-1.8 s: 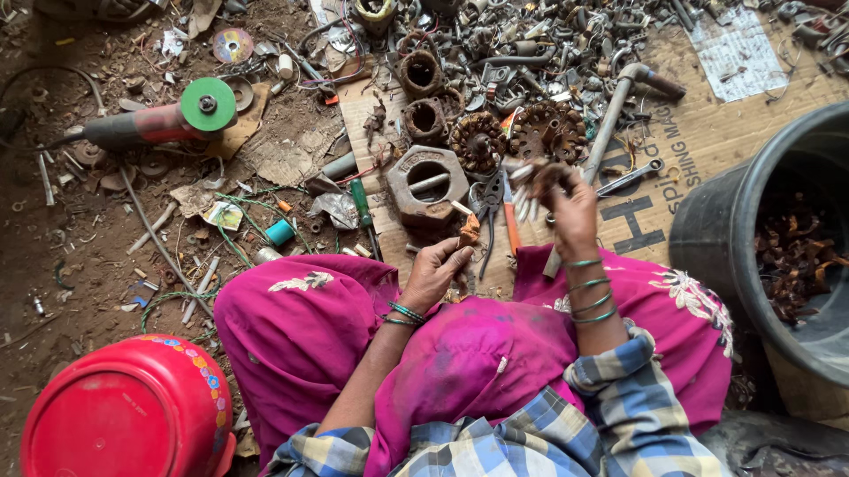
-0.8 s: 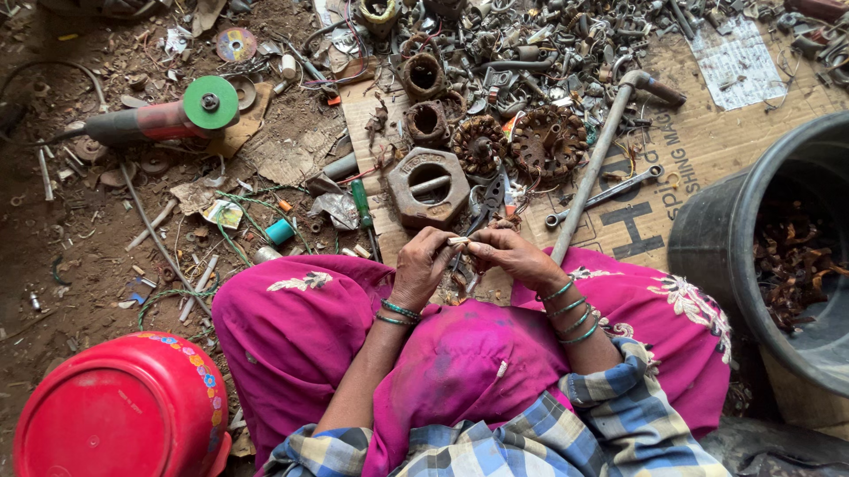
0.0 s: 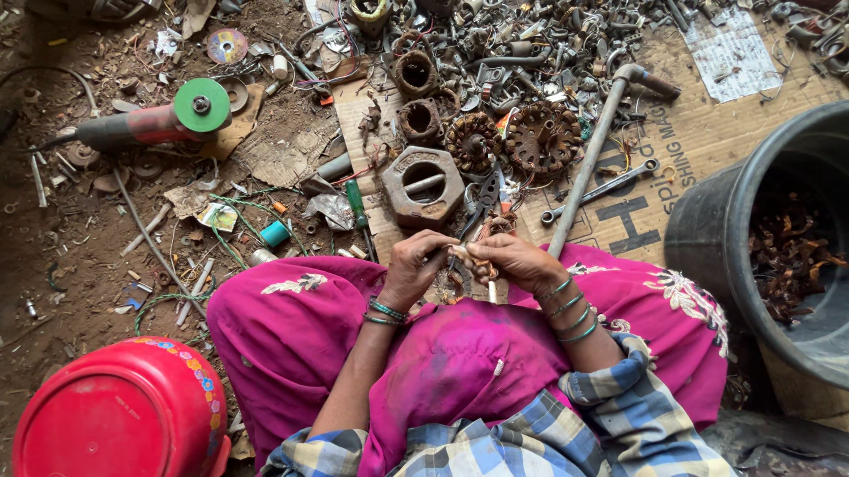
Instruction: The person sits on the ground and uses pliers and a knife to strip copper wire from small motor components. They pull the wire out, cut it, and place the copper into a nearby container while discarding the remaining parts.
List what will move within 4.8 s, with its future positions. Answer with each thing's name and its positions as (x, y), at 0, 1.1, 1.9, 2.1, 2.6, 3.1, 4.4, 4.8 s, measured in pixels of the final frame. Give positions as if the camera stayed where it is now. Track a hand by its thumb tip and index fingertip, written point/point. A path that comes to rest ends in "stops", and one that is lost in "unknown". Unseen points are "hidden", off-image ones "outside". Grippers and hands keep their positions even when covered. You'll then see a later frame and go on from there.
small copper wire coil: (478, 262) (487, 230) (476, 242) (480, 234) (477, 231) (487, 241) (570, 191) (824, 230)
left hand: (450, 252)/(455, 242) (456, 240)/(451, 220) (460, 267)/(469, 249) (464, 242)/(463, 234) (456, 239)/(455, 229) (393, 213)/(391, 211) (348, 234)/(324, 217) (469, 241)/(461, 222)
right hand: (473, 249)/(464, 263) (497, 210)/(490, 215) (480, 226)/(475, 232) (491, 215)/(483, 220) (494, 219)/(485, 217) (490, 221)/(483, 227) (581, 186)/(567, 189) (846, 205)/outside

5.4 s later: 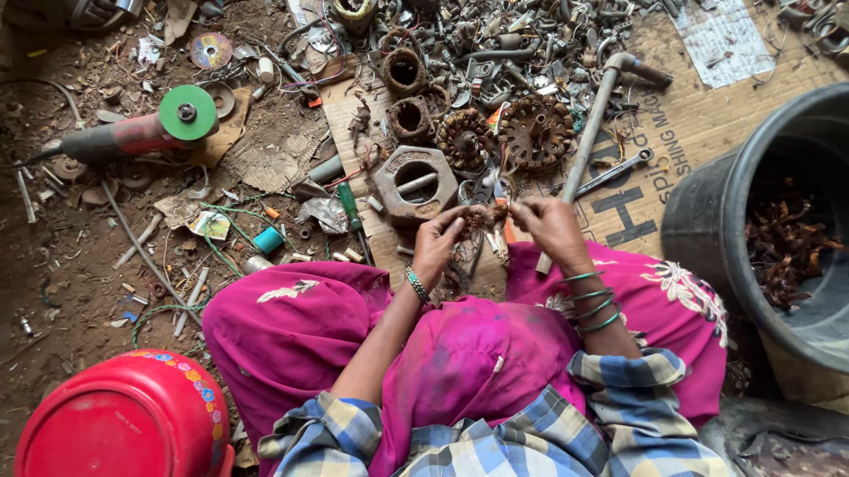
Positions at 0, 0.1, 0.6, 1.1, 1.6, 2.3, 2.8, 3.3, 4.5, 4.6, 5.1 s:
copper wire bundle with white sleeves: (486, 216) (484, 215) (477, 204) (470, 205) (467, 213) (502, 203) (478, 219) (446, 226) stops
left hand: (461, 220)/(466, 207) (460, 218)/(467, 205) (470, 221)/(454, 221) (458, 215)/(460, 212) (460, 227)/(448, 216) (494, 227)/(476, 225) (457, 221)/(461, 232) (431, 215)/(439, 230) (438, 214)/(436, 215) (442, 218)/(440, 216) (438, 215)/(449, 220)
right hand: (511, 210)/(515, 205) (510, 207)/(512, 198) (492, 212)/(492, 191) (487, 215)/(492, 192) (469, 227)/(476, 200) (508, 195)/(511, 186) (495, 204)/(488, 193) (467, 235)/(461, 219) (466, 236)/(466, 213) (458, 244)/(464, 214) (473, 231)/(461, 213)

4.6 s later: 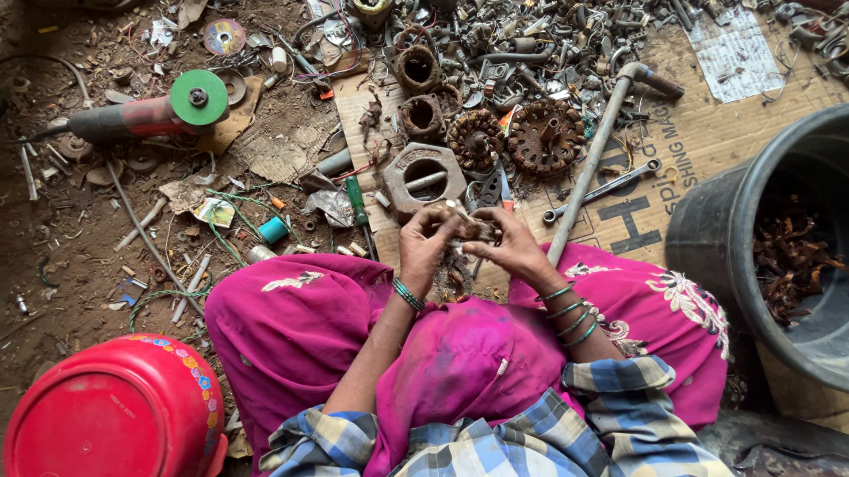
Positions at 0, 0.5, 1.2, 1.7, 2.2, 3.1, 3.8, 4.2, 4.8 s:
copper wire bundle with white sleeves: (464, 229) (463, 228) (486, 206) (473, 230) (466, 246) (467, 238) (475, 227) stops
left hand: (453, 218)/(450, 216) (448, 216)/(460, 221) (474, 226)/(461, 199) (458, 216)/(460, 206) (447, 208)/(455, 212) (445, 210)/(441, 209) (455, 221)/(461, 213) (455, 222)/(460, 214) (460, 226)/(465, 219)
right hand: (467, 246)/(474, 215) (483, 233)/(472, 214) (511, 206)/(506, 195) (484, 229)/(472, 239) (479, 230)/(471, 248) (482, 217)/(474, 227) (497, 213)/(485, 210) (508, 207)/(493, 204) (474, 232)/(476, 216)

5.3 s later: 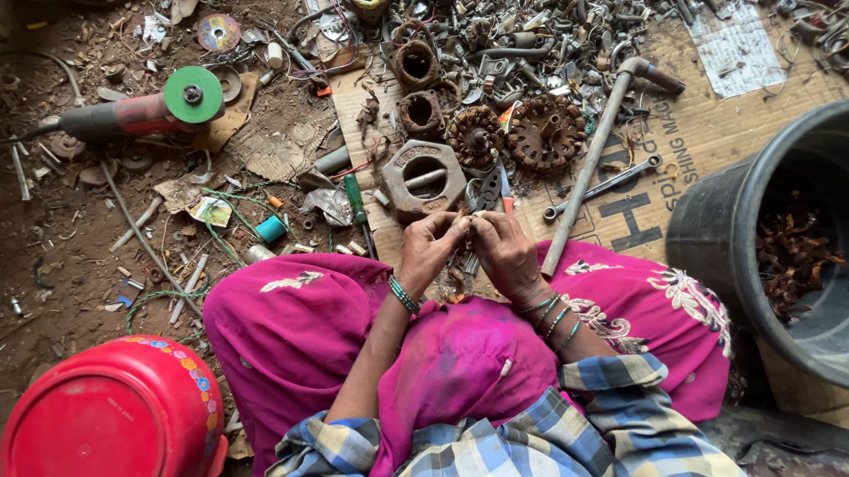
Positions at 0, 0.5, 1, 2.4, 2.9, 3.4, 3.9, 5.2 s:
left hand: (465, 221)/(467, 216) (464, 216)/(455, 205) (460, 214)/(474, 215) (455, 220)/(459, 210) (457, 226)/(457, 209) (471, 236)/(477, 214) (460, 215)/(450, 215) (449, 209)/(453, 204)
right hand: (472, 231)/(474, 214) (487, 224)/(486, 208) (500, 219)/(501, 206) (477, 244)/(482, 217) (479, 240)/(475, 208) (483, 234)/(474, 227) (463, 243)/(465, 224) (475, 234)/(476, 215)

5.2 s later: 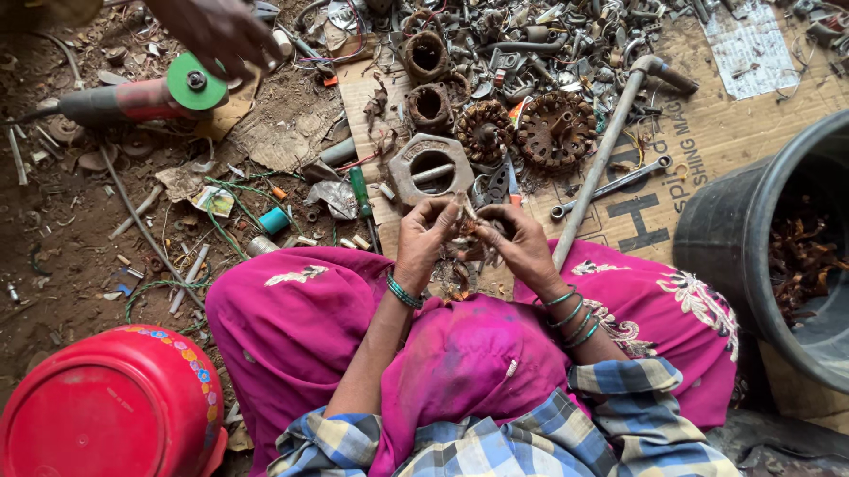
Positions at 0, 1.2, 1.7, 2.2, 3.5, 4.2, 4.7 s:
copper wire bundle with white sleeves: (467, 231) (495, 210) (483, 196) (446, 191) (443, 193) (445, 197) (450, 197)
knife with orange handle: (515, 196) (515, 196) (515, 196) (515, 196) (535, 224) (478, 269) (467, 268)
left hand: (454, 203)/(458, 198) (447, 209)/(470, 204) (463, 234)/(466, 195) (449, 219)/(433, 180) (429, 198)/(424, 192) (432, 198)/(422, 187) (436, 203)/(425, 205)
right hand: (479, 229)/(481, 211) (517, 243)/(508, 238) (501, 225)/(499, 227) (552, 195)/(543, 197) (556, 233)/(543, 241) (510, 271)/(512, 258) (488, 285)/(489, 247)

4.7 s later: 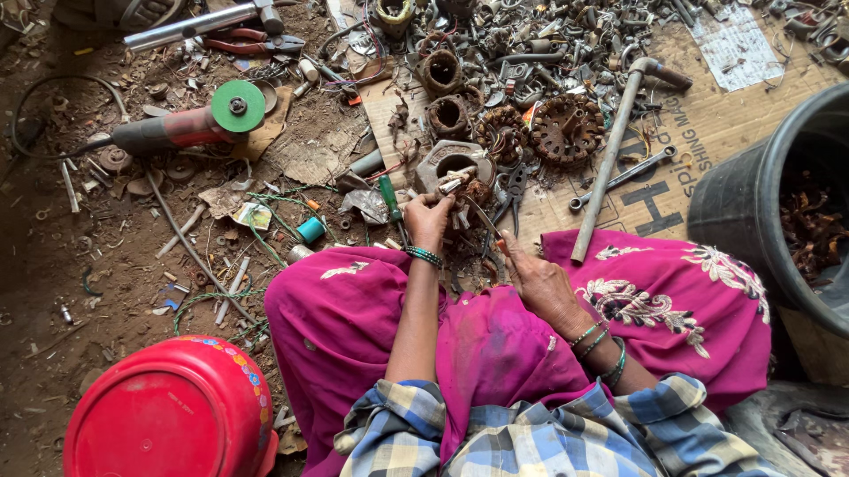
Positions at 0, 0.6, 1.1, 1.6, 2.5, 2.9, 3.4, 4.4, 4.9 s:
copper wire bundle with white sleeves: (463, 189) (466, 190) (466, 193) (466, 194) (465, 190) (466, 191) (464, 190) (470, 197) (501, 195)
knife with orange handle: (495, 232) (489, 229) (483, 227) (482, 228) (475, 223) (476, 225) (470, 220) (500, 238) (529, 233)
left hand: (450, 196)/(439, 199) (452, 196)/(436, 200) (450, 196)/(436, 202) (450, 197)/(437, 203) (446, 198)/(437, 202) (445, 199)/(435, 202) (444, 198)/(437, 202) (445, 200)/(442, 198) (481, 193)/(488, 185)
right hand: (507, 264)/(507, 227) (505, 254)/(500, 224) (497, 256)/(493, 222) (493, 255)/(488, 227) (486, 249)/(480, 217) (490, 255)/(483, 221) (475, 240)/(474, 205) (514, 272)/(512, 247) (517, 233)/(521, 208)

